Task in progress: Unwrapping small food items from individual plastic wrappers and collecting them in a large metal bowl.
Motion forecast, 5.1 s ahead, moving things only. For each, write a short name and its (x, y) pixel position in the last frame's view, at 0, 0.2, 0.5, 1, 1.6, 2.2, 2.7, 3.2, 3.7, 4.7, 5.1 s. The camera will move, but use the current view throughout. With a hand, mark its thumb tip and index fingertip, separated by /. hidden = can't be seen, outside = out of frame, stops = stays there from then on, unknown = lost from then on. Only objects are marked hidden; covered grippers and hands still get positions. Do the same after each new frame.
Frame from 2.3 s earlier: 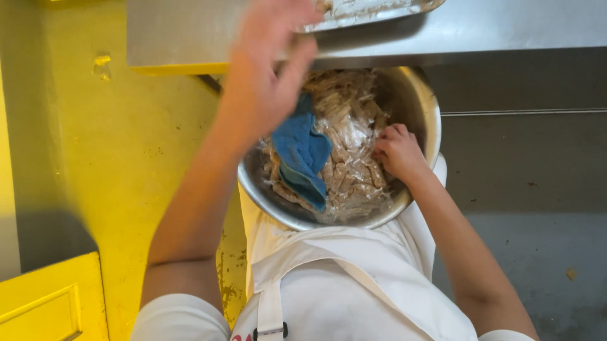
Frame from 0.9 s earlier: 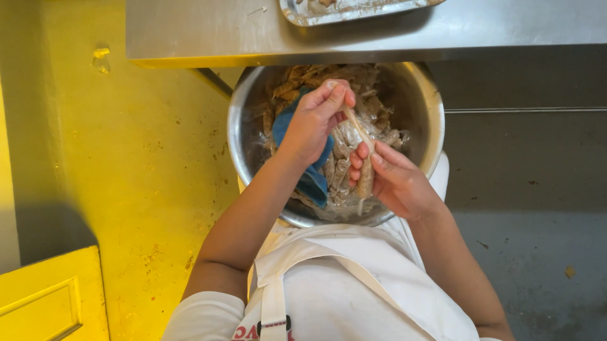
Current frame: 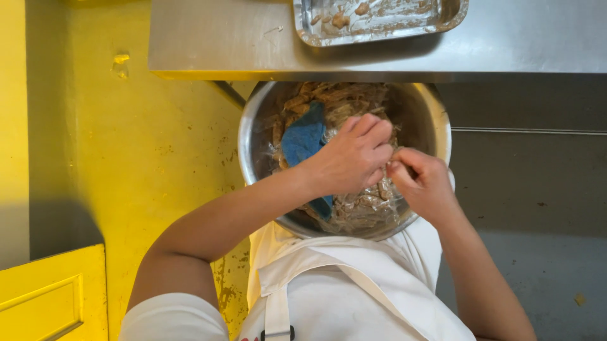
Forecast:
blue cloth: (305, 147) (305, 147) (305, 147) (305, 147) (305, 147) (305, 147) (305, 147) (305, 147) (329, 173) (322, 184) (325, 168)
plastic-wrapped brown food roll: (392, 165) (455, 170) (437, 165) (356, 143) (364, 161) (364, 176) (356, 179) (348, 188) (355, 170) (345, 193) (366, 180)
left hand: (382, 166)/(378, 157) (362, 77)/(367, 76) (327, 65)/(347, 15) (358, 156)/(360, 156) (363, 151)/(363, 162) (357, 179)/(355, 178) (354, 177)/(351, 174) (329, 144)/(334, 141) (325, 160)/(327, 146) (319, 160)/(318, 158) (323, 150)/(316, 133)
right hand: (393, 164)/(389, 172) (457, 172)/(444, 179) (436, 168)/(429, 166) (379, 130)/(376, 131) (362, 162)/(363, 161) (367, 174)/(367, 166) (355, 178)/(356, 174) (351, 176)/(343, 179) (360, 170)/(352, 170) (347, 191)/(340, 199) (364, 179)/(354, 182)

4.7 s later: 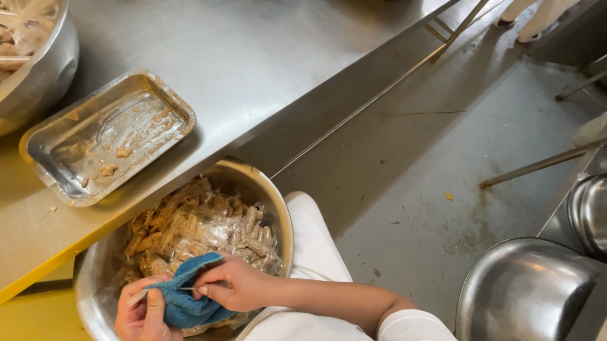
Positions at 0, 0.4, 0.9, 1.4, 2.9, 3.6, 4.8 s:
blue cloth: (190, 294) (187, 277) (178, 266) stops
plastic-wrapped brown food roll: (201, 289) (216, 262) (231, 255) (239, 257) stops
left hand: (154, 284)/(157, 282) (152, 274)/(137, 265) (236, 268)/(229, 249) (238, 269)/(235, 255) (243, 270)/(242, 258) stops
right hand: (199, 287)/(198, 298) (214, 263)/(208, 272) (234, 242)/(227, 239) (246, 243)/(239, 235) (247, 242)/(242, 242) (248, 243)/(240, 232) (243, 244)/(246, 246)

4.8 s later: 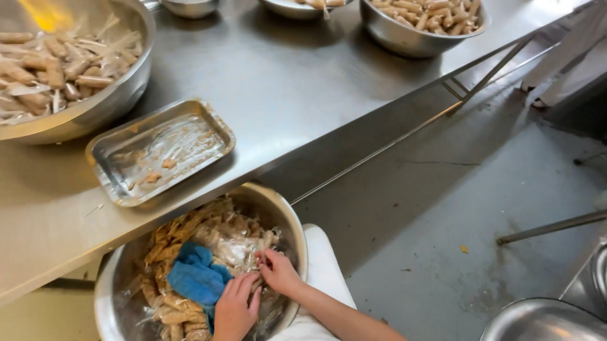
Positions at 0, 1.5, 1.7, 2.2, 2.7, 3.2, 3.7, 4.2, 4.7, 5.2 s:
right hand: (262, 265)/(265, 267) (262, 264)/(267, 269) (264, 265)/(266, 268) (263, 265)/(267, 269) (264, 265)/(266, 268) (263, 265)/(267, 269) (263, 265)/(267, 270) (264, 265)/(267, 270) (263, 265)/(268, 269) (302, 237)/(301, 225)

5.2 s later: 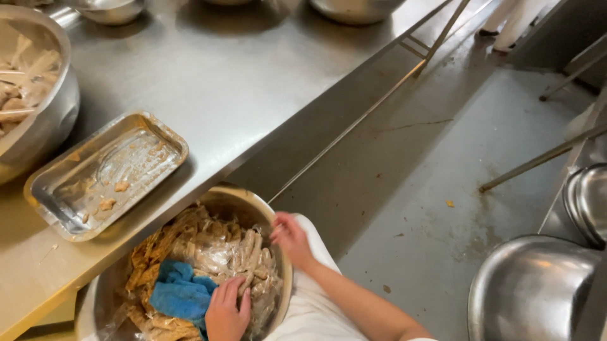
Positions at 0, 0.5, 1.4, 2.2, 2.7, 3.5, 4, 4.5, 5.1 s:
right hand: (280, 228)/(276, 216) (333, 229)/(339, 226) (226, 256)/(217, 241) (236, 247)/(232, 243) stops

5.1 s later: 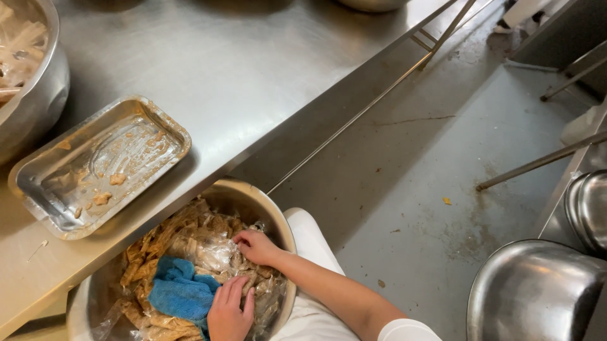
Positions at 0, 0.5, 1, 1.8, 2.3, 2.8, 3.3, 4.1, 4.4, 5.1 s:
plastic-wrapped brown food roll: hidden hidden hidden hidden hidden hidden hidden (195, 267) (202, 276) (232, 245)
right hand: (240, 245)/(234, 241) (240, 244)/(234, 242) (240, 245)/(234, 242) (240, 244)/(234, 242) (249, 233)/(241, 224) (250, 229)/(245, 222) (250, 233)/(244, 229) (213, 226)/(203, 219) (232, 223)/(221, 213) (254, 240)/(243, 229)

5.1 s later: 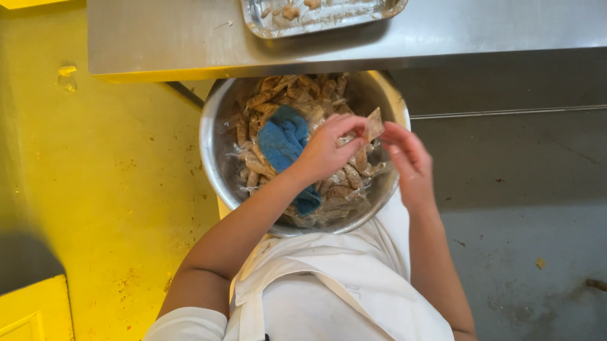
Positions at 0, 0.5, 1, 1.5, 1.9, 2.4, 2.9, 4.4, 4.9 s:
plastic-wrapped brown food roll: (368, 134) (357, 127) (331, 177) (338, 167) (348, 165) (414, 150) (389, 148) (355, 152) (348, 139)
left hand: (367, 144)/(370, 136) (362, 123)/(380, 116) (297, 73)/(304, 97) (325, 159)/(341, 144) (339, 166)/(345, 155) (357, 101)/(358, 95) (354, 119)/(357, 84) (234, 59)/(220, 30) (323, 119)/(325, 119)
right hand: (390, 146)/(388, 128) (364, 133)/(352, 121) (338, 152)/(332, 163) (334, 160)/(328, 164) (342, 167)/(338, 171) (414, 152)/(407, 153) (392, 135)/(379, 144) (373, 138)/(372, 137) (367, 127)/(366, 126)

